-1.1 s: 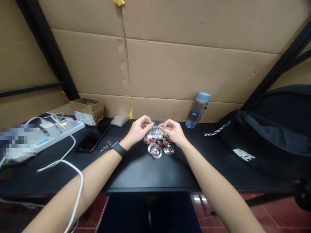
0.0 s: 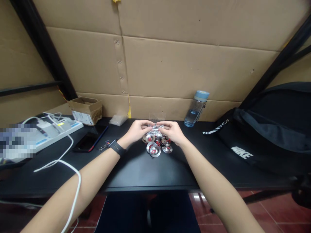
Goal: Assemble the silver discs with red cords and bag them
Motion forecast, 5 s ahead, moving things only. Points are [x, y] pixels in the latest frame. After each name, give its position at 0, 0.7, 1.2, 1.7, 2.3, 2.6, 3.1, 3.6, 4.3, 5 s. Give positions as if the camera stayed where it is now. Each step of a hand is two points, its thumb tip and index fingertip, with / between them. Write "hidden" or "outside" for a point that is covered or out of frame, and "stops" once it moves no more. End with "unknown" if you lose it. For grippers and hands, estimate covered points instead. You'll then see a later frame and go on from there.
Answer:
clear bag of small metal parts: [156, 127] [158, 119] [156, 125] [156, 122] [157, 120] [156, 121] [157, 123] [155, 124] [154, 124] [120, 115]
left hand: [154, 128]/[155, 126] [153, 125]/[152, 121] [154, 127]/[155, 122] [155, 133]/[154, 120] [156, 131]/[155, 121] [156, 130]/[154, 118] [154, 130]/[154, 119] [151, 134]/[154, 117] [149, 125]/[152, 119] [120, 108]/[121, 108]
right hand: [158, 129]/[156, 124] [160, 128]/[161, 116] [159, 128]/[158, 126] [160, 128]/[160, 118] [157, 129]/[156, 123] [157, 130]/[158, 118] [160, 128]/[159, 119] [159, 129]/[162, 114] [160, 130]/[160, 121] [166, 118]/[166, 117]

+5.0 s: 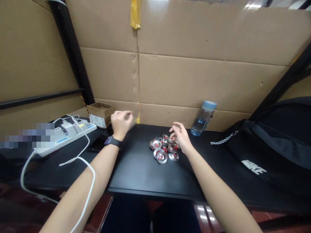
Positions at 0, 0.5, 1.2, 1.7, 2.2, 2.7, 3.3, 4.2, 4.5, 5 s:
stack of small plastic bags: [129, 125] [129, 125] [132, 126] [141, 126] [149, 128] [143, 125] [144, 123] [164, 131] [164, 135] [165, 134]
left hand: [131, 115]/[132, 115] [122, 124]/[124, 122] [127, 131]/[134, 125] [138, 132]/[142, 127] [148, 132]/[148, 131] [145, 130]/[138, 124] [148, 129]/[140, 118] [160, 135]/[162, 125] [160, 138]/[164, 131] [161, 138]/[164, 128]
right hand: [173, 126]/[173, 124] [170, 129]/[171, 125] [169, 130]/[170, 126] [168, 132]/[169, 127] [167, 134]/[167, 130] [144, 126]/[155, 120] [152, 128]/[151, 121] [169, 138]/[167, 127] [167, 140]/[164, 132] [167, 138]/[164, 129]

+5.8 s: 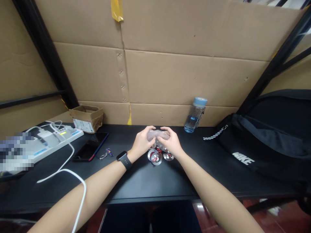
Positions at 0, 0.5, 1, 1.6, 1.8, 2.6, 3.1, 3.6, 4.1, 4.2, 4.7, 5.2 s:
stack of small plastic bags: [158, 135] [156, 134] [158, 132] [158, 134] [157, 133] [153, 135] [161, 133] [158, 134] [119, 126] [119, 126] [119, 127] [114, 127]
left hand: [154, 138]/[156, 129] [156, 136]/[155, 132] [157, 135]/[155, 131] [156, 137]/[158, 134] [156, 136]/[155, 132] [153, 136]/[153, 134] [153, 141]/[162, 138] [155, 137]/[156, 138] [115, 128]/[120, 128] [114, 130]/[119, 129] [117, 131]/[120, 129] [136, 128]/[140, 125]
right hand: [159, 138]/[160, 129] [159, 136]/[160, 135] [160, 136]/[160, 134] [160, 137]/[160, 136] [158, 137]/[160, 134] [158, 136]/[159, 133] [161, 135]/[162, 133] [160, 135]/[162, 135] [167, 132]/[167, 132] [167, 132]/[167, 131] [176, 139]/[172, 137] [172, 133]/[172, 133]

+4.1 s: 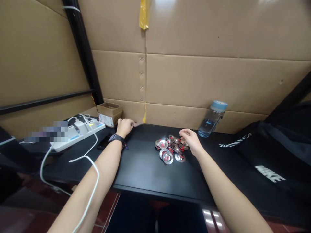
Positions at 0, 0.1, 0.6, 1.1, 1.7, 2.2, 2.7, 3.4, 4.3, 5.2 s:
silver disc: hidden hidden [187, 141] [184, 136] [176, 136] [178, 135] [195, 139] hidden [197, 144] [197, 144]
silver disc: hidden hidden hidden hidden hidden hidden [183, 147] [182, 146] [170, 136] [172, 137]
red cord: hidden hidden [188, 139] [185, 136] [172, 135] [169, 134] [153, 134] [155, 134] hidden hidden
red cord: hidden hidden hidden hidden hidden hidden hidden hidden [173, 140] [169, 134]
left hand: [131, 125]/[135, 125] [130, 127]/[134, 126] [132, 128]/[134, 127] [150, 126]/[154, 124] [170, 138]/[171, 139] [166, 134]/[167, 135] [152, 134]/[151, 135] [152, 133]/[152, 134] [168, 138]/[172, 137] [167, 134]/[167, 136]
right hand: [179, 133]/[180, 133] [180, 134]/[180, 133] [189, 142]/[184, 139] [185, 135]/[185, 136] [173, 140]/[174, 129] [172, 140]/[172, 131] [192, 144]/[192, 137] [187, 150]/[183, 147] [175, 138]/[175, 137] [170, 143]/[170, 131]

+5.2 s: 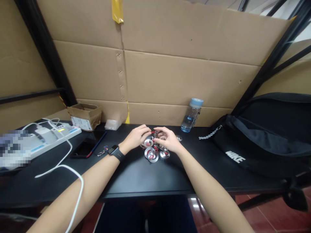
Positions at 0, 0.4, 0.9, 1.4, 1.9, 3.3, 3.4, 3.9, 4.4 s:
silver disc: [157, 135] [175, 130] [177, 137] hidden hidden hidden hidden hidden hidden
silver disc: hidden [163, 146] [163, 146] [164, 146] [162, 137] [178, 136] stops
red cord: [153, 133] [138, 132] [139, 134] [139, 135] hidden hidden hidden hidden hidden
red cord: hidden hidden hidden [166, 146] [162, 137] [138, 133] [138, 134] [139, 135] hidden
left hand: [151, 133]/[152, 135] [137, 132]/[136, 133] [137, 133]/[137, 134] [137, 132]/[138, 133] [148, 135]/[149, 136] [136, 133]/[136, 134] [137, 133]/[137, 134] [140, 132]/[141, 133] [149, 144]/[150, 144]
right hand: [154, 141]/[154, 130] [173, 133]/[174, 126] [176, 140]/[176, 134] [170, 146]/[167, 141] [164, 137]/[164, 137] [178, 136]/[177, 131] [177, 138]/[177, 132] [176, 140]/[176, 136] [177, 139]/[176, 136]

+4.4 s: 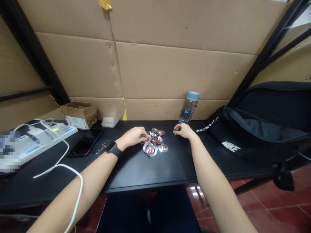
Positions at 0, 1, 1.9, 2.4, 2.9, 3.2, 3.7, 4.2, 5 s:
silver disc: [147, 138] [158, 129] [175, 130] [177, 132] [177, 132] [177, 132] [177, 132] [177, 132] hidden
silver disc: hidden hidden hidden [158, 136] [158, 129] [153, 129] [156, 130] [156, 130] [176, 131]
red cord: [147, 138] [148, 128] [137, 130] [133, 131] hidden hidden hidden hidden hidden
red cord: hidden hidden hidden hidden [157, 129] [154, 125] [152, 129] [153, 131] [133, 131]
left hand: [147, 139]/[148, 139] [146, 128]/[146, 129] [138, 132]/[139, 130] [134, 131]/[134, 131] [146, 130]/[147, 130] [153, 131]/[154, 130] [153, 131]/[153, 134] [152, 131]/[152, 133] [132, 131]/[132, 131]
right hand: [175, 133]/[174, 130] [154, 133]/[155, 124] [172, 133]/[171, 126] [160, 141]/[154, 139] [158, 128]/[156, 124] [154, 131]/[156, 129] [152, 135]/[159, 132] [152, 137]/[154, 127] [174, 135]/[175, 129]

